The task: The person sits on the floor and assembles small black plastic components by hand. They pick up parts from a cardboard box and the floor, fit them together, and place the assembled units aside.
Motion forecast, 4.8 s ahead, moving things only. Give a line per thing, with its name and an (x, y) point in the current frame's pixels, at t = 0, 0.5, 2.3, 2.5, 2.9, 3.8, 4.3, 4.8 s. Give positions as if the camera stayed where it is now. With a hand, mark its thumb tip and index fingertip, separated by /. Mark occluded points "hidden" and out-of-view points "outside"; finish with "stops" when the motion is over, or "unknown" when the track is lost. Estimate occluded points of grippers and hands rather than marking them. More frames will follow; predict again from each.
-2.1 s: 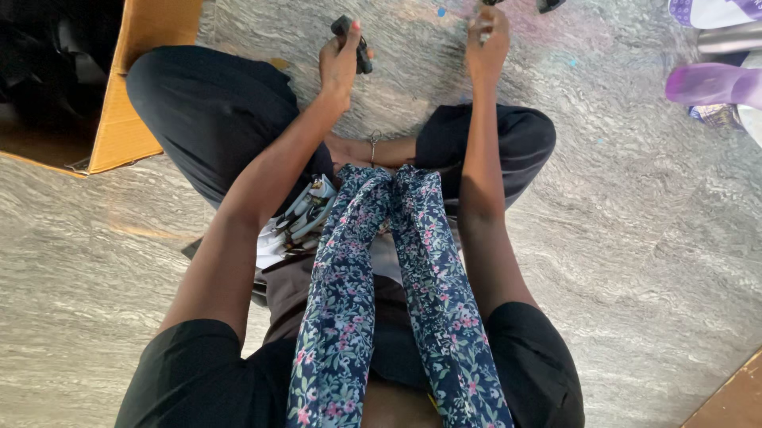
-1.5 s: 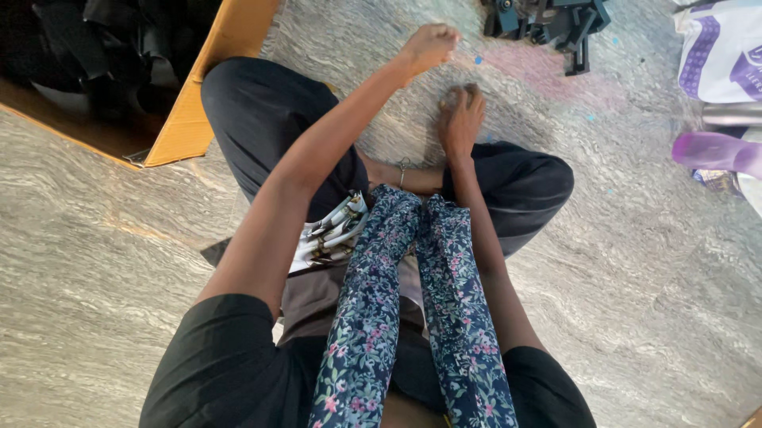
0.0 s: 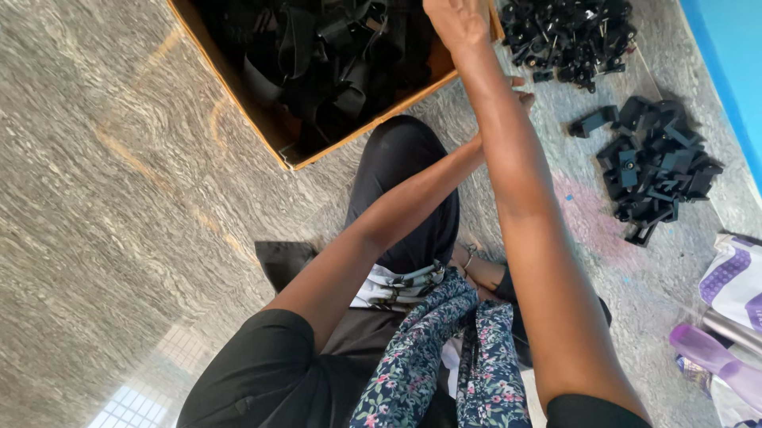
black strap mount with buckle plate: hidden (505, 31) (557, 214) (556, 209) (548, 222) (548, 227) (513, 193) (542, 199)
black phone clamp: hidden hidden hidden (673, 264) (597, 278) (611, 271) stops
black thumb screw with metal shaft: hidden (534, 109) (566, 240) (564, 238) hidden hidden hidden hidden
left hand: (528, 99)/(521, 89) (532, 90)/(541, 101) (565, 231)/(567, 229) (562, 229)/(567, 230) (551, 231)/(555, 235) (530, 200)/(537, 210) (521, 207)/(513, 202) (551, 220)/(550, 214)

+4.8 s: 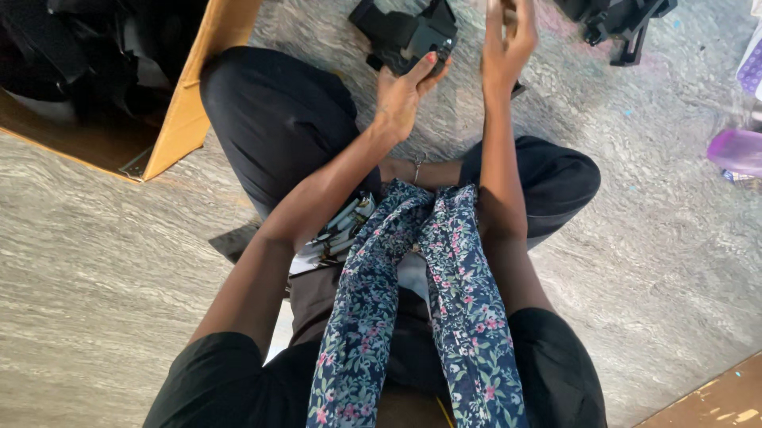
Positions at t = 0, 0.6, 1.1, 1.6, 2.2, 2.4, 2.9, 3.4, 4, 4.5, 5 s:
black strap mount with buckle plate: (410, 38) (431, 75) (423, 76) (394, 66) (388, 75) (391, 78) (387, 81) (385, 89) stops
black phone clamp: (516, 89) (516, 89) (516, 89) (516, 89) (427, 119) (436, 118) (429, 103) (431, 108) (435, 114) stops
small black screw adapter: hidden (464, 108) (460, 100) (476, 69) (476, 69) (468, 80) (444, 115) (451, 115) (452, 121) (456, 126) (455, 133)
left hand: (431, 59)/(433, 49) (436, 93)/(442, 84) (433, 92)/(435, 78) (412, 73)/(418, 67) (426, 82)/(430, 75) (426, 95)/(432, 81) (419, 89)/(432, 80) (432, 98)/(434, 83) (442, 113)/(435, 85) (442, 118)/(439, 85) (440, 116)/(433, 80)
right hand: outside (462, 116)/(471, 106) (459, 109)/(468, 103) (492, 98)/(521, 91) (481, 84)/(490, 71) (470, 71)/(474, 58) (446, 125)/(454, 115) (453, 124)/(460, 115) (462, 126)/(454, 119) (466, 131)/(440, 137) (450, 141)/(457, 131)

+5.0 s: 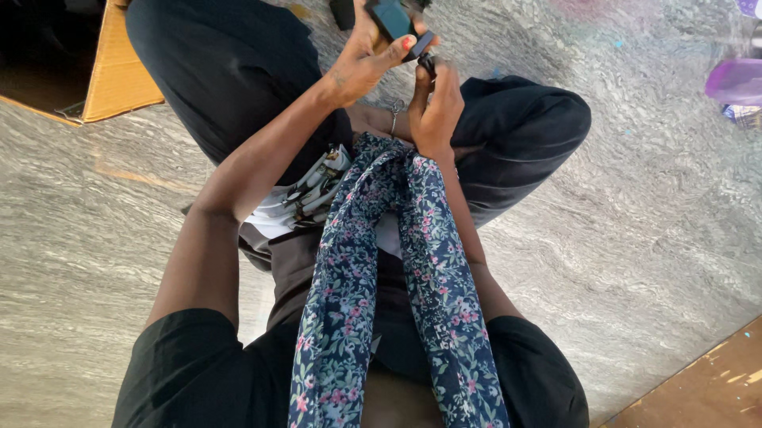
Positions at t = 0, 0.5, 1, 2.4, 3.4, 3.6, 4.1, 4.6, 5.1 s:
black strap mount with buckle plate: (345, 12) (348, 11) (344, 12) outside (344, 3) (346, 8) (345, 4) outside outside
black phone clamp: (398, 25) (402, 24) (412, 8) outside outside (418, 1) (416, 1) outside (529, 24)
small black screw adapter: (426, 62) (430, 61) (435, 26) (439, 3) (440, 9) (442, 18) (440, 17) (459, 13) hidden
left hand: (408, 44)/outside (411, 47)/(401, 1) (414, 10)/outside outside outside (424, 1)/outside (424, 2)/outside outside outside
right hand: (421, 70)/(430, 61) (425, 69)/(424, 71) (446, 29)/(425, 41) (432, 20)/(445, 10) (446, 18)/(448, 23) (457, 14)/(443, 28) (435, 29)/(443, 20) (436, 21)/(455, 7) (564, 12)/(532, 2)

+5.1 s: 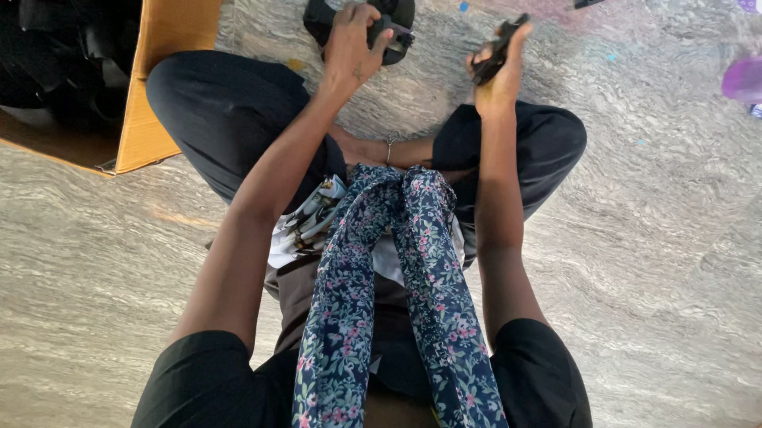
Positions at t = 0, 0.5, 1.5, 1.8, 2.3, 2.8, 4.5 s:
black strap mount with buckle plate: (363, 24) (372, 43) (379, 64) (370, 51) (400, 70) (374, 74) (373, 53)
black phone clamp: (499, 50) (454, 56) (457, 52) (456, 43) (451, 44) (445, 20) (384, 15)
left hand: (388, 28)/(372, 16) (404, 53)/(401, 10) (416, 46)/(405, 24) (419, 48)/(414, 18) (410, 69)/(397, 49) (400, 58)/(404, 31) outside
right hand: (527, 34)/(496, 30) (433, 72)/(436, 39) (445, 69)/(446, 39) (455, 61)/(448, 33) (463, 49)/(432, 34) (449, 39)/(429, 18) (361, 40)/outside

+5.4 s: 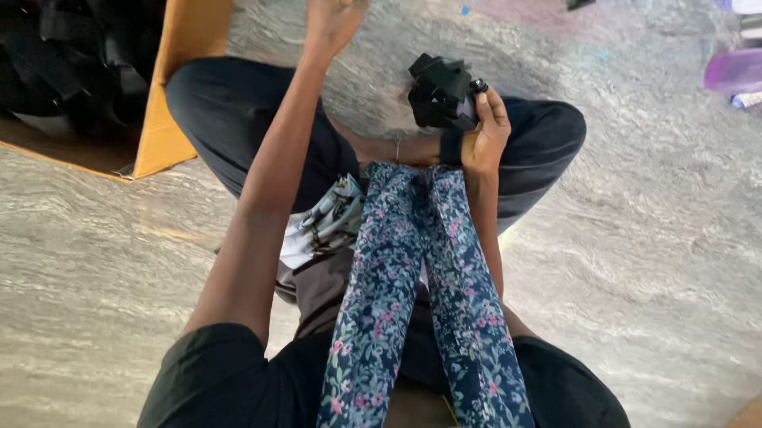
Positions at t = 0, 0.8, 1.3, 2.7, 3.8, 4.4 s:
black strap mount with buckle plate: (443, 93) (443, 94) (437, 68) (389, 104) (384, 111) (382, 113)
black phone clamp: hidden hidden (370, 15) (366, 18) (399, 33) (393, 37)
left hand: (370, 1)/outside (442, 70)/(439, 50) (384, 20)/outside (367, 13)/outside (397, 63)/(399, 2) (394, 39)/(398, 47)
right hand: (484, 93)/(483, 81) (474, 108)/(483, 91) (418, 58)/(469, 52) (392, 85)/(389, 73) (385, 92)/(395, 84) (380, 92)/(390, 83)

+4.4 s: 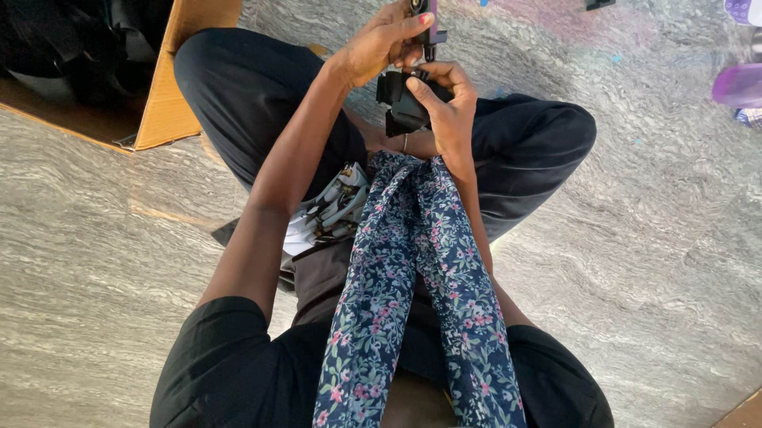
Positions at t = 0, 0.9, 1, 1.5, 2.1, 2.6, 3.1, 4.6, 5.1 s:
black strap mount with buckle plate: (408, 101) (420, 100) (416, 100) (419, 118) (425, 97) (419, 122) (422, 108) (423, 102) (421, 101)
black phone clamp: (427, 21) (425, 27) (426, 27) (422, 31) (423, 29) (426, 28) (423, 28) (432, 34) (421, 37)
left hand: (429, 23)/(431, 32) (432, 39)/(435, 17) (431, 39)/(436, 16) (430, 45)/(418, 25) (439, 35)/(444, 29) (439, 41)/(447, 24) (433, 43)/(453, 18) (437, 32)/(451, 20) (439, 34)/(426, 36)
right hand: (409, 79)/(419, 70) (441, 68)/(452, 54) (442, 68)/(449, 57) (458, 64)/(436, 85) (439, 68)/(447, 57) (457, 62)/(436, 85) (450, 60)/(436, 77) (447, 76)/(441, 66) (441, 75)/(436, 68)

